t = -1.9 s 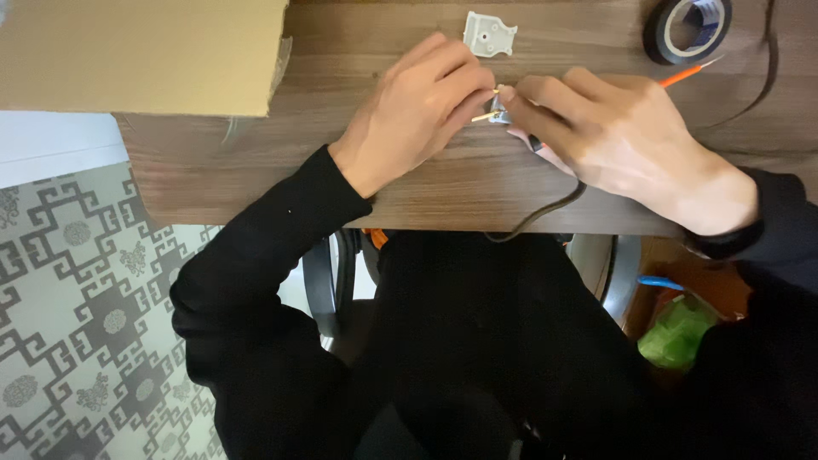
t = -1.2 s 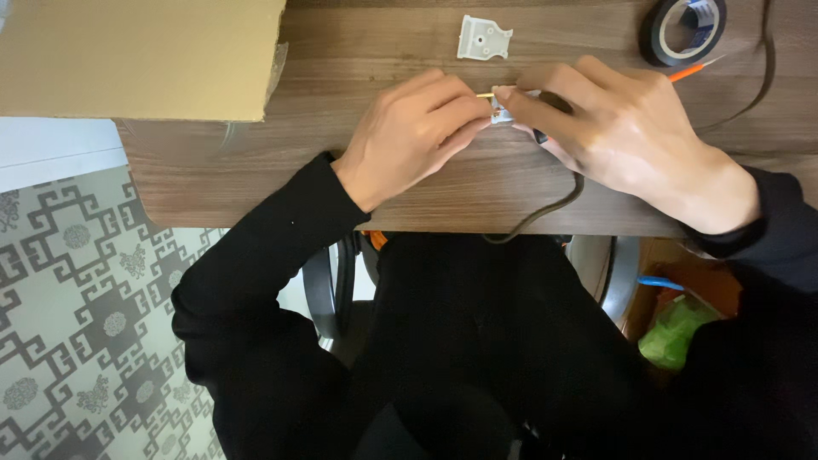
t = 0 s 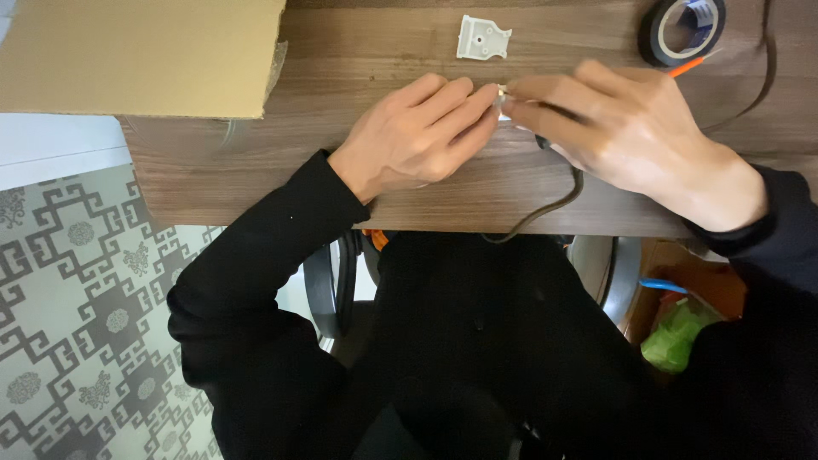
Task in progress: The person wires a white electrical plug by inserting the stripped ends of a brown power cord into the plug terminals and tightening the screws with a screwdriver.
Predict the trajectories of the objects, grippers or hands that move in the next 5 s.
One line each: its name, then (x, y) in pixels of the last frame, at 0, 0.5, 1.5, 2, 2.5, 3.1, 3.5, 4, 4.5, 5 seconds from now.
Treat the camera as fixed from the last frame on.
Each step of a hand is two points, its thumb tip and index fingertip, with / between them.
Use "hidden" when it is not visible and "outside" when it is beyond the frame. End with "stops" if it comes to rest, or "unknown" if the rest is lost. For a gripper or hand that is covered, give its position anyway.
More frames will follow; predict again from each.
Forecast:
white plug cover: (483, 38) (483, 38) (496, 86) (495, 83) (480, 61) (463, 65) stops
orange screwdriver with black cap: (622, 96) (629, 94) (629, 93) (629, 93) (629, 93) (630, 94) (628, 90) (627, 86) (630, 84) (632, 81)
left hand: (486, 107)/(486, 112) (493, 117)/(489, 113) (488, 104)/(483, 91) (490, 100)/(485, 83) (476, 84)/(470, 67) (492, 88)/(479, 88) (487, 77)/(467, 94) (488, 79)/(471, 92) (489, 97)/(472, 113) (482, 95)/(488, 104)
right hand: (544, 93)/(509, 100) (553, 97)/(512, 114) (556, 92)/(508, 110) (553, 90)/(509, 109) (551, 92)/(511, 110) (546, 98)/(501, 105) (567, 83)/(513, 103) (560, 77)/(509, 86) (562, 74)/(510, 88) (568, 74)/(510, 86)

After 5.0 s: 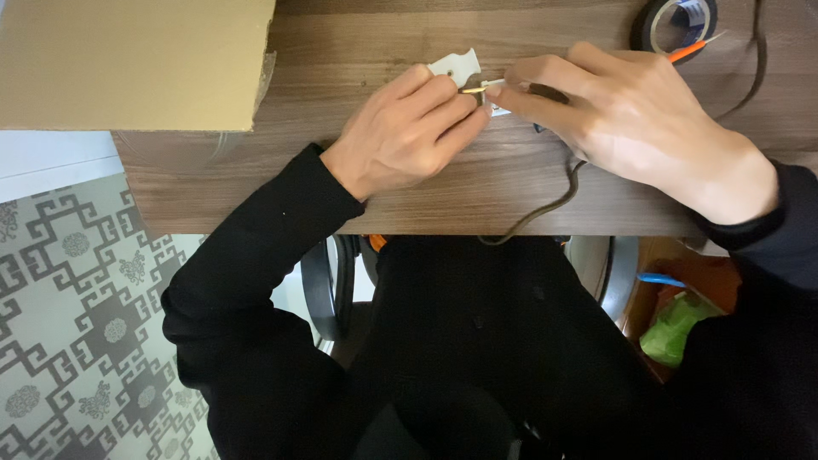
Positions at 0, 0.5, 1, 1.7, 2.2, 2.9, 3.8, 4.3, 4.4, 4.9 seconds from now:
white plug cover: (454, 70) (454, 70) (454, 70) (467, 52) (509, 91) stops
orange screwdriver with black cap: (625, 82) (626, 79) (610, 42) (581, 36) (624, 92) (609, 102) (607, 99) (607, 94) (606, 97) (601, 103)
left hand: (475, 99)/(481, 108) (482, 108)/(484, 108) (483, 119)/(479, 113) (482, 121)/(468, 124) (484, 119)/(473, 120) (482, 109)/(482, 112) (487, 106)/(477, 111) (486, 116)/(470, 106) (482, 111)/(472, 98) (484, 115)/(483, 80)
right hand: (561, 75)/(503, 89) (563, 73)/(511, 88) (542, 52)/(504, 51) (501, 34)/(473, 37) (517, 98)/(518, 88) (515, 106)/(515, 86) (558, 97)/(510, 96) (554, 103)/(508, 97) (551, 109)/(503, 90) (557, 104)/(507, 97)

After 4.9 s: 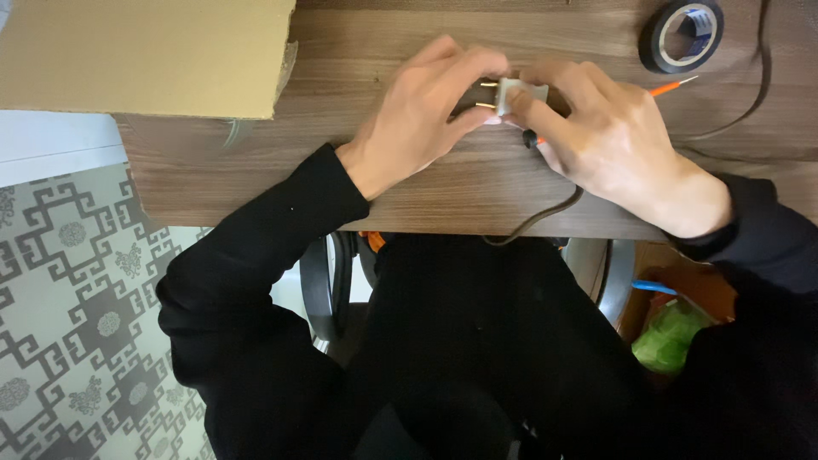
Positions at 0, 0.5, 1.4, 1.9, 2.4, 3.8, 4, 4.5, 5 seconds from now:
white plug body with brass pins: (516, 101) (516, 92) (527, 86) (533, 91) (527, 86) (517, 34) (519, 34) (524, 38) (525, 36)
white plug cover: (520, 97) (518, 88) (531, 83) (538, 86) (535, 82) (523, 31) (525, 31) stops
orange screwdriver with black cap: (611, 107) (609, 100) (624, 103) (633, 95) (628, 107) (681, 8) outside outside outside
brown power cord: (578, 193) (580, 190) (583, 190) (586, 190) (592, 190) (622, 157) stops
left hand: (495, 116)/(497, 81) (498, 108)/(520, 72) (525, 116)/(521, 51) (523, 113)/(527, 64) (521, 105)/(541, 64) (515, 50)/outside (517, 49)/(523, 3) (519, 57)/(524, 14) (520, 64)/(522, 13)
right hand: (567, 108)/(519, 99) (552, 91)/(530, 84) (528, 107)/(541, 71) (534, 107)/(545, 80) (535, 103)/(544, 78) (581, 8)/outside outside outside outside

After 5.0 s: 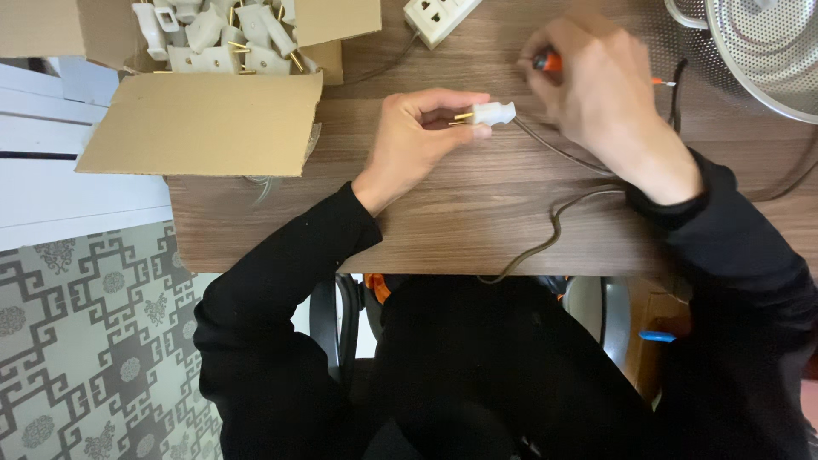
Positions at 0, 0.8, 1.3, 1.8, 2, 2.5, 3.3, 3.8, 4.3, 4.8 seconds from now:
white plug body with brass pins: (492, 114) (483, 135) (484, 133) (487, 130) (485, 127) (490, 116) (499, 130) (496, 128) (492, 117) (486, 100)
white plug cover: (493, 111) (484, 132) (483, 130) (485, 127) (484, 124) (490, 114) (500, 127) (497, 127) (494, 116) (488, 99)
orange screwdriver with black cap: (603, 73) (570, 128) (565, 141) (564, 141) (563, 138) (569, 131) (586, 123) (611, 117) (613, 99) (616, 86)
brown power cord: (575, 199) (552, 209) (551, 210) (549, 209) (550, 209) (553, 209) (564, 203) (567, 201) (573, 202) (574, 200)
left hand: (490, 134)/(488, 98) (494, 143)/(490, 127) (497, 155)/(491, 125) (494, 143)/(494, 114) (493, 140)/(491, 116) (493, 138)/(482, 111) (503, 150)/(496, 120) (494, 141)/(494, 107) (489, 129)/(487, 85) (480, 110)/(479, 83)
right hand: (525, 63)/(534, 59) (523, 127)/(501, 133) (515, 124)/(509, 131) (518, 124)/(514, 128) (519, 116)/(511, 125) (516, 112)/(505, 119) (498, 139)/(519, 128) (528, 103)/(532, 106) (532, 87)/(534, 74) (541, 81)/(539, 67)

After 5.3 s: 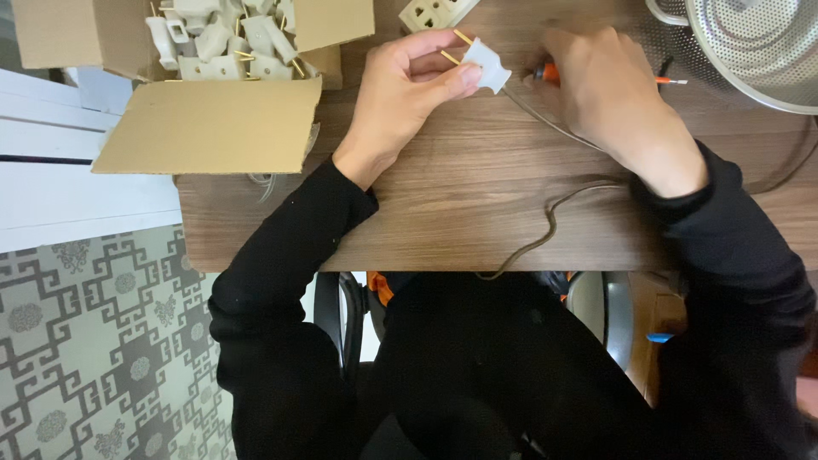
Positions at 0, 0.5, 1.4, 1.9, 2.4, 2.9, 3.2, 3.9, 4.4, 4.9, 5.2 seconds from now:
white plug body with brass pins: (486, 66) (483, 78) (490, 87) (491, 95) (492, 101) (495, 100) (492, 98) (490, 95) (493, 97) (479, 83) (482, 83)
white plug cover: (487, 65) (484, 75) (492, 83) (494, 90) (493, 96) (496, 95) (494, 93) (492, 90) (495, 93) (482, 81) (483, 82)
orange screwdriver with black cap: (608, 77) (608, 41) (561, 74) (556, 77) (553, 84) (555, 81) (553, 82) (553, 93) (552, 91) (549, 82) (540, 85)
left hand: (479, 76)/(477, 44) (476, 91)/(476, 49) (480, 92)/(489, 68) (484, 101)/(488, 80) (480, 103)/(487, 91) (479, 103)/(491, 83) (483, 102)/(488, 78) (482, 101)/(488, 70) (486, 101)/(494, 66) (481, 96)/(469, 61) (474, 89)/(468, 67)
right hand: (533, 84)/(547, 72) (535, 24)/(539, 23) (491, 69)/(498, 72) (490, 72)/(496, 80) (489, 80)/(496, 82) (490, 76)/(500, 83) (489, 78)/(498, 81) (492, 85)/(494, 87) (488, 86)/(496, 93) (482, 90)/(482, 82) (484, 85)/(480, 87)

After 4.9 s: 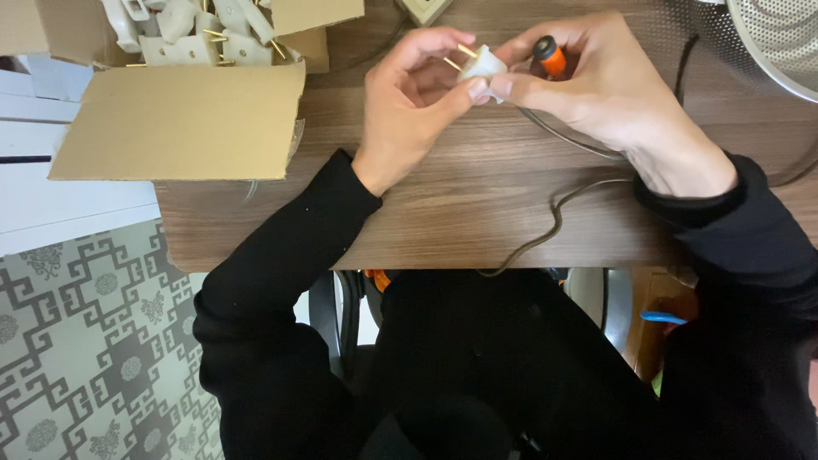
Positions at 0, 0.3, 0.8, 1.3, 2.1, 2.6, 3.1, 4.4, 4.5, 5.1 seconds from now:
white plug body with brass pins: (483, 73) (486, 72) (482, 63) (483, 58) (484, 60) (507, 58) (501, 68) (487, 85) (486, 88) (481, 84)
white plug cover: (486, 70) (487, 71) (484, 62) (485, 55) (487, 57) (508, 57) (503, 67) (489, 83) stops
orange screwdriver with black cap: (562, 73) (552, 75) (549, 73) (558, 89) (560, 89) (579, 62) (574, 71) (557, 84) stops
left hand: (485, 89)/(472, 48) (477, 80)/(470, 53) (474, 71)/(452, 26) (460, 63)/(475, 49) (461, 69)/(479, 63) (442, 84)/(454, 34) (475, 83)/(471, 28) (489, 87)/(472, 23) (489, 92)/(479, 30) (485, 94)/(478, 41)
right hand: (487, 82)/(486, 71) (488, 75)/(483, 76) (477, 75)/(480, 64) (484, 71)/(493, 58) (485, 74)/(493, 57) (505, 64)/(521, 73) (499, 74)/(504, 78) (481, 95)/(491, 95) (481, 98)/(488, 98) (492, 91)/(487, 92)

